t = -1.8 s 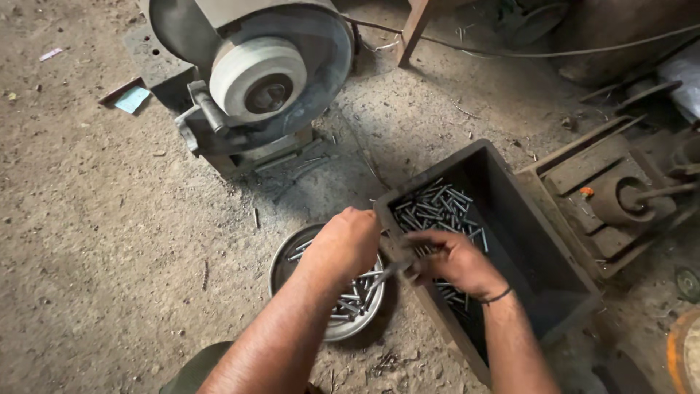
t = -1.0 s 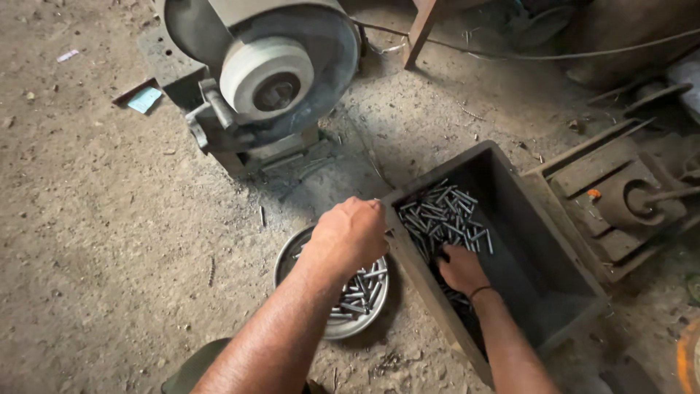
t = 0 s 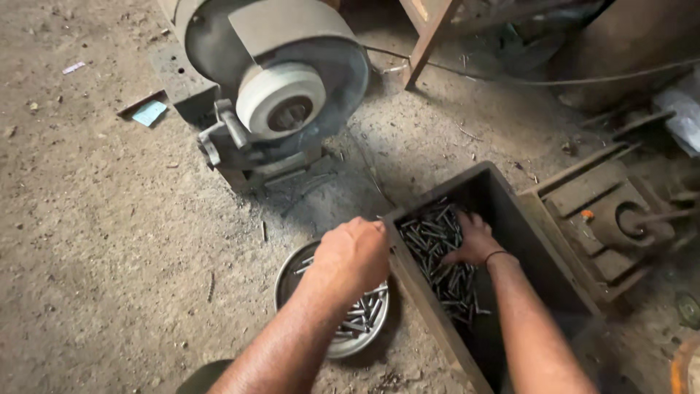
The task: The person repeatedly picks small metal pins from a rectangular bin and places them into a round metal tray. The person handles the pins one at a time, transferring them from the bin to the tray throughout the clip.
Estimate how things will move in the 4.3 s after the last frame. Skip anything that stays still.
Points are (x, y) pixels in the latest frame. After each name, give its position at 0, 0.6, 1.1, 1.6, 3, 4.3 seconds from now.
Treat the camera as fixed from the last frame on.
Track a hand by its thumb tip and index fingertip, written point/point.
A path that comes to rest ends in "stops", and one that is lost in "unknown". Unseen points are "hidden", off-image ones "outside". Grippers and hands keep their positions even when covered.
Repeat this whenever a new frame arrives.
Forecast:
handful of metal pins: hidden hidden hidden hidden (478, 261) (491, 272)
left hand: (369, 253)/(374, 249) (377, 252)/(381, 247) (391, 258)/(392, 253) (387, 257)/(385, 252) (383, 257)/(383, 252) (393, 267)/(391, 258)
right hand: (445, 263)/(457, 207) (471, 252)/(475, 239) (464, 257)/(458, 246) (400, 283)/(399, 271) (490, 258)/(486, 250) (493, 281)/(498, 269)

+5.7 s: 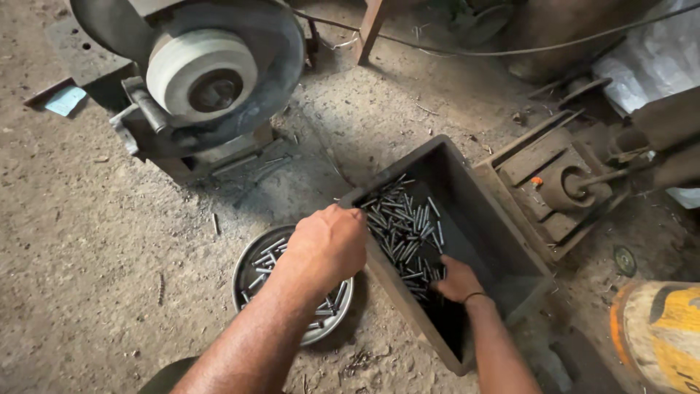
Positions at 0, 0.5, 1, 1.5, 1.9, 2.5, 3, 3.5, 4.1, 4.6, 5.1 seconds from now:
single metal pin: hidden hidden hidden (168, 282) (168, 282) (168, 282) (168, 282) (196, 257) (267, 263) hidden hidden
handful of metal pins: (439, 275) (452, 278) (375, 278) hidden hidden hidden hidden hidden hidden hidden hidden
handful of metal pins: hidden hidden hidden hidden (415, 265) (445, 261) hidden hidden hidden hidden hidden
handful of metal pins: hidden hidden hidden hidden hidden hidden hidden hidden (438, 260) (434, 263) (453, 238)
left hand: (347, 244)/(349, 239) (351, 249)/(351, 241) (350, 248)/(352, 243) (346, 248)/(348, 243) (349, 248)/(346, 240) (353, 248)/(342, 237) (309, 224)/(301, 206) (187, 269)/(189, 255) (263, 274)/(265, 257) (342, 299)/(340, 257) (391, 350)/(394, 327)
right hand: (428, 283)/(440, 256) (446, 275)/(445, 268) (383, 267)/(366, 256) (423, 258)/(423, 240) (423, 280)/(409, 258) (451, 242)/(437, 238) (337, 261)/(318, 259) (458, 261)/(463, 252) (438, 270)/(439, 254) (428, 279)/(438, 265) (449, 232)/(458, 228)

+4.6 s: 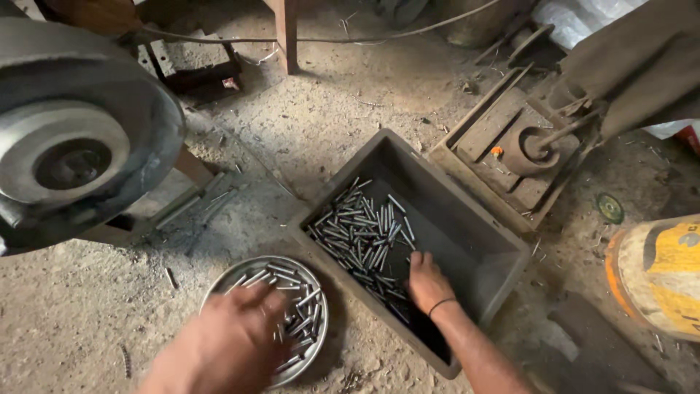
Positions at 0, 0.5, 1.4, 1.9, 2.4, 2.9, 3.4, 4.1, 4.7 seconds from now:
handful of metal pins: (413, 260) (426, 230) hidden hidden hidden hidden hidden hidden hidden
handful of metal pins: hidden hidden hidden hidden hidden (364, 230) (373, 232) (311, 269) hidden
left hand: (292, 341)/(285, 294) (364, 378)/(366, 350) (278, 269)/(279, 245) (279, 269)/(277, 260) (282, 281)/(280, 268) (280, 290)/(278, 274) (273, 294)/(272, 279) (285, 303)/(274, 283) (270, 296)/(265, 277)
right hand: (411, 278)/(417, 262) (420, 225)/(429, 218) (306, 312)/(305, 297) (366, 238)/(352, 207) (368, 242)/(368, 229) (362, 243)/(369, 220) (367, 241)/(376, 225) (321, 246)/(294, 251) (355, 220)/(358, 190)

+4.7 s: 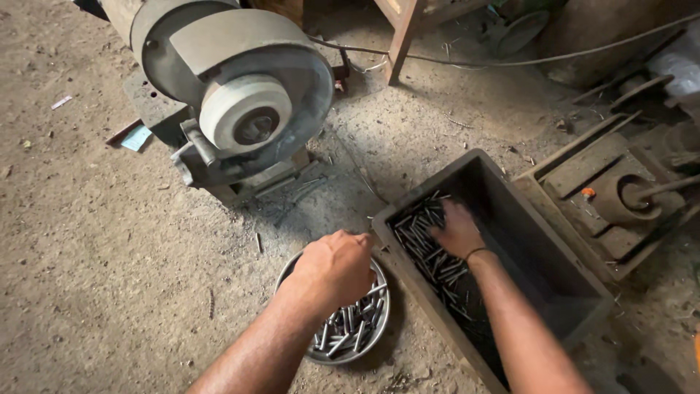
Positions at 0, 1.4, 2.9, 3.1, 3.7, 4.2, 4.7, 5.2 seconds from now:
handful of metal pins: (437, 217) (392, 263) hidden hidden hidden hidden hidden hidden
handful of metal pins: hidden hidden (454, 222) (452, 225) (473, 227) hidden hidden hidden
left hand: (364, 274)/(359, 256) (391, 290)/(365, 265) (351, 271)/(351, 263) (357, 270)/(356, 258) (366, 278)/(361, 265) (369, 278)/(360, 262) (362, 277)/(358, 263) (372, 281)/(368, 266)
right hand: (430, 228)/(440, 200) (407, 263)/(386, 242) (447, 232)/(464, 210) (447, 234)/(463, 206) (491, 214)/(470, 204) (356, 292)/(350, 268) (464, 275)/(463, 230) (451, 291)/(451, 250)

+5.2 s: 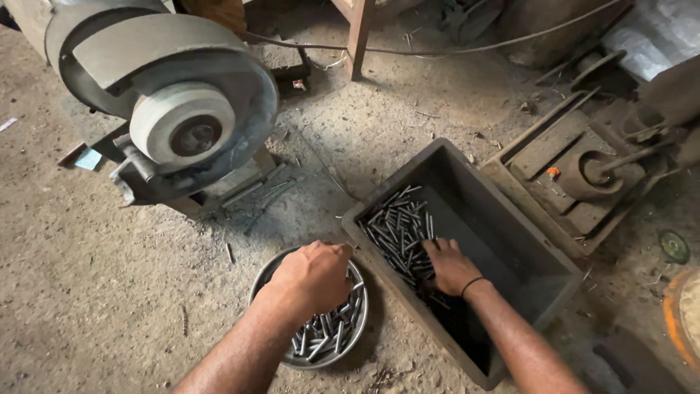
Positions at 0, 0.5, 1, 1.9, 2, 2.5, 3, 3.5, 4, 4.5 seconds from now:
handful of metal pins: hidden hidden hidden hidden hidden hidden hidden hidden (383, 227) (422, 236)
right hand: (429, 282)/(426, 241) (427, 285)/(424, 256) (432, 277)/(430, 263) (331, 299)/(334, 284) (321, 304)/(322, 287) (411, 237)/(417, 225) (404, 260)/(410, 227) (378, 245)/(391, 210) (387, 241)/(387, 215) (422, 235)/(420, 225)

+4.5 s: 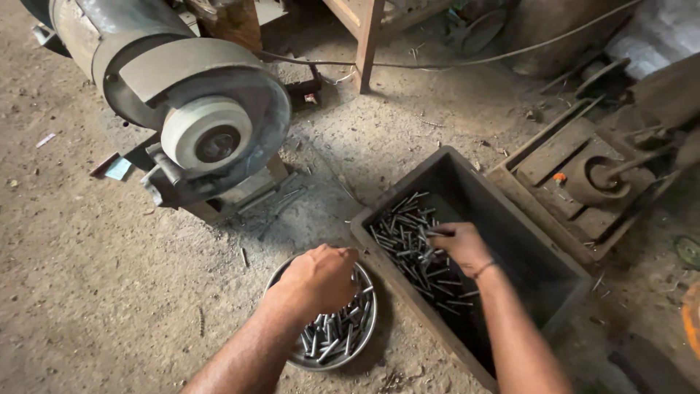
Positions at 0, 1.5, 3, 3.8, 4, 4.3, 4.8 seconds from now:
handful of metal pins: (430, 242) (376, 250) hidden hidden hidden hidden hidden
left hand: (346, 284)/(343, 272) (329, 275)/(334, 265) (340, 284)/(341, 271) (335, 281)/(329, 270) (325, 279)/(324, 271) (337, 281)/(334, 272) (339, 283)/(335, 272)
right hand: (430, 241)/(428, 232) (377, 239)/(372, 242) (442, 256)/(452, 241) (331, 290)/(326, 268) (330, 294)/(329, 277) (315, 336)/(319, 298) (315, 375)/(308, 342)

